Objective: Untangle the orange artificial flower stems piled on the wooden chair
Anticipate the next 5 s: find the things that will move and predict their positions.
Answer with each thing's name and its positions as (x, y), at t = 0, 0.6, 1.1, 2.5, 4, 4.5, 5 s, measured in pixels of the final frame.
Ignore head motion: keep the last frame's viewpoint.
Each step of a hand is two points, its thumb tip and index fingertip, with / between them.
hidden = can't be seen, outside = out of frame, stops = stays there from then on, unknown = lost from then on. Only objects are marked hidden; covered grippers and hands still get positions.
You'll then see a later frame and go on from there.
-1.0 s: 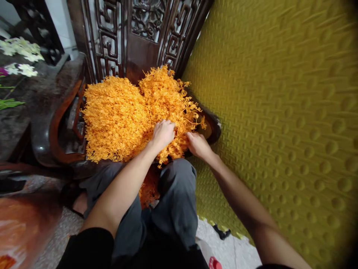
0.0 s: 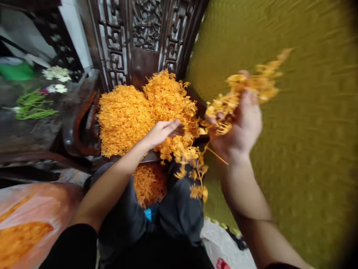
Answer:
orange artificial flower sprig: (228, 111) (120, 153) (118, 155) (114, 163) (110, 142) (110, 157) (112, 164)
left hand: (179, 121)/(184, 129) (127, 136)/(122, 145) (119, 137)/(113, 146) (114, 136)/(108, 145) (103, 120)/(100, 129) (117, 132)/(112, 141) (114, 137)/(109, 146)
right hand: (247, 94)/(224, 72) (138, 110)/(138, 101) (134, 131)/(126, 111) (143, 105)/(146, 105) (123, 99)/(120, 114) (136, 105)/(133, 105) (144, 92)/(148, 103)

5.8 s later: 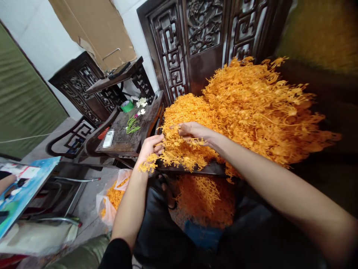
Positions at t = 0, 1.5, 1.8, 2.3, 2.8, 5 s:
orange artificial flower sprig: (167, 151) (161, 147) (168, 155) (181, 147) (157, 148) (169, 144)
left hand: (166, 135)/(164, 142) (159, 128)/(158, 135) (170, 133)/(167, 138) (181, 134)/(178, 140) (148, 129)/(150, 134) (169, 128)/(161, 134)
right hand: (179, 124)/(182, 133) (195, 105)/(194, 124) (178, 130)/(193, 131) (178, 140)/(187, 139) (184, 146)/(194, 145) (199, 104)/(200, 113)

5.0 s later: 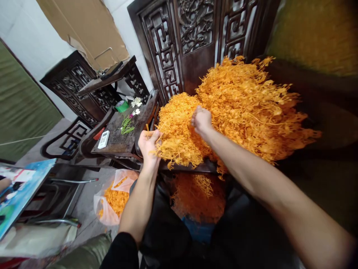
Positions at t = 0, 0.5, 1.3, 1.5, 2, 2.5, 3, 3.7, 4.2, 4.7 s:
orange artificial flower sprig: (162, 146) (157, 135) (165, 141) (163, 143) (174, 144) (180, 145) (167, 150) (160, 148) (157, 141) (167, 149)
left hand: (161, 131)/(154, 136) (158, 128)/(157, 133) (170, 126)/(163, 133) (167, 130)/(159, 135) (173, 133)/(173, 136) (182, 135)/(183, 137) (175, 137)/(168, 140) (159, 132)/(157, 137) (157, 129)/(156, 132) (172, 146)/(162, 141)
right hand: (192, 105)/(192, 114) (184, 118)/(183, 116) (184, 110)/(185, 114) (190, 108)/(190, 110) (183, 103)/(187, 94) (190, 98)/(184, 104) (199, 98)/(197, 101) (169, 111)/(174, 104) (156, 135)/(153, 125) (177, 126)/(179, 133)

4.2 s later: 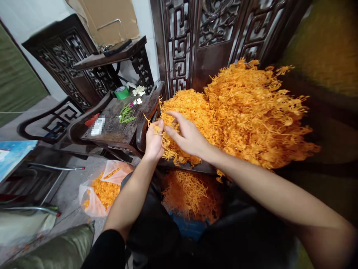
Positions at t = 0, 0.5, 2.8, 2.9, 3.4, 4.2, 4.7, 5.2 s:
orange artificial flower sprig: (163, 133) (175, 143) (159, 130) (160, 125) (172, 130) (164, 128) (161, 126) (168, 129)
left hand: (164, 120)/(162, 124) (182, 140)/(168, 134) (168, 133)/(159, 132) (165, 131)/(157, 131) (183, 130)/(169, 133) (176, 130)/(166, 130) (170, 127)/(163, 127) (180, 131)/(165, 130)
right hand: (166, 126)/(162, 114) (192, 118)/(190, 127) (211, 94)/(205, 103) (201, 102)/(197, 108) (183, 114)/(178, 119) (202, 100)/(204, 108) (198, 108)/(194, 106) (174, 120)/(178, 122)

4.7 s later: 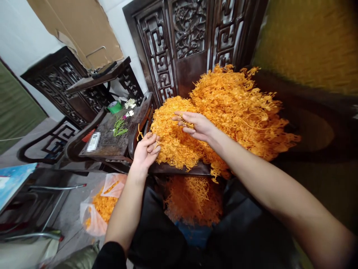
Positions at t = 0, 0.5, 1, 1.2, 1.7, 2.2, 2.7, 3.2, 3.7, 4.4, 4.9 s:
orange artificial flower sprig: (149, 137) (155, 139) (143, 138) (141, 137) (139, 138) (141, 134) (153, 143) (177, 161) (164, 173) (161, 160) (164, 168)
left hand: (157, 137)/(151, 137) (165, 140)/(152, 139) (154, 140)/(143, 141) (153, 139)/(143, 140) (149, 137)/(142, 139) (150, 135)/(141, 134) (162, 144)/(136, 123) (174, 153)/(173, 154) (172, 150)/(165, 160) (164, 142)/(159, 152) (166, 145)/(159, 155)
right hand: (181, 116)/(177, 115) (158, 130)/(164, 131) (180, 96)/(180, 96) (165, 113)/(171, 108) (166, 109)/(168, 103) (164, 145)/(164, 142) (169, 152)/(171, 147) (169, 140)/(174, 144) (172, 130)/(176, 137) (185, 123)/(182, 123) (181, 125)/(181, 129)

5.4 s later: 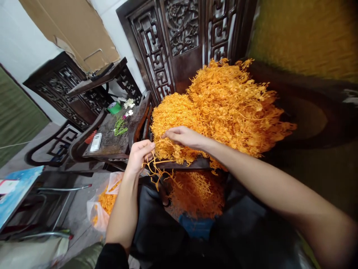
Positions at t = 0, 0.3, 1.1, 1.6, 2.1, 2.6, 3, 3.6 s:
orange artificial flower sprig: (157, 164) (148, 167) (153, 167) (148, 153) (146, 171) (124, 163) (137, 164) (122, 171)
left hand: (156, 143)/(152, 153) (147, 143)/(142, 153) (153, 142)/(146, 152) (146, 136)/(140, 148) (151, 143)/(141, 154) (129, 143)/(120, 154) (137, 140)/(131, 151) (119, 147)/(116, 161)
right hand: (163, 128)/(168, 136) (185, 103)/(186, 111) (172, 113)/(181, 126) (170, 123)/(171, 129) (169, 140)/(176, 141) (183, 113)/(189, 118) (163, 128)/(162, 136) (175, 115)/(178, 114)

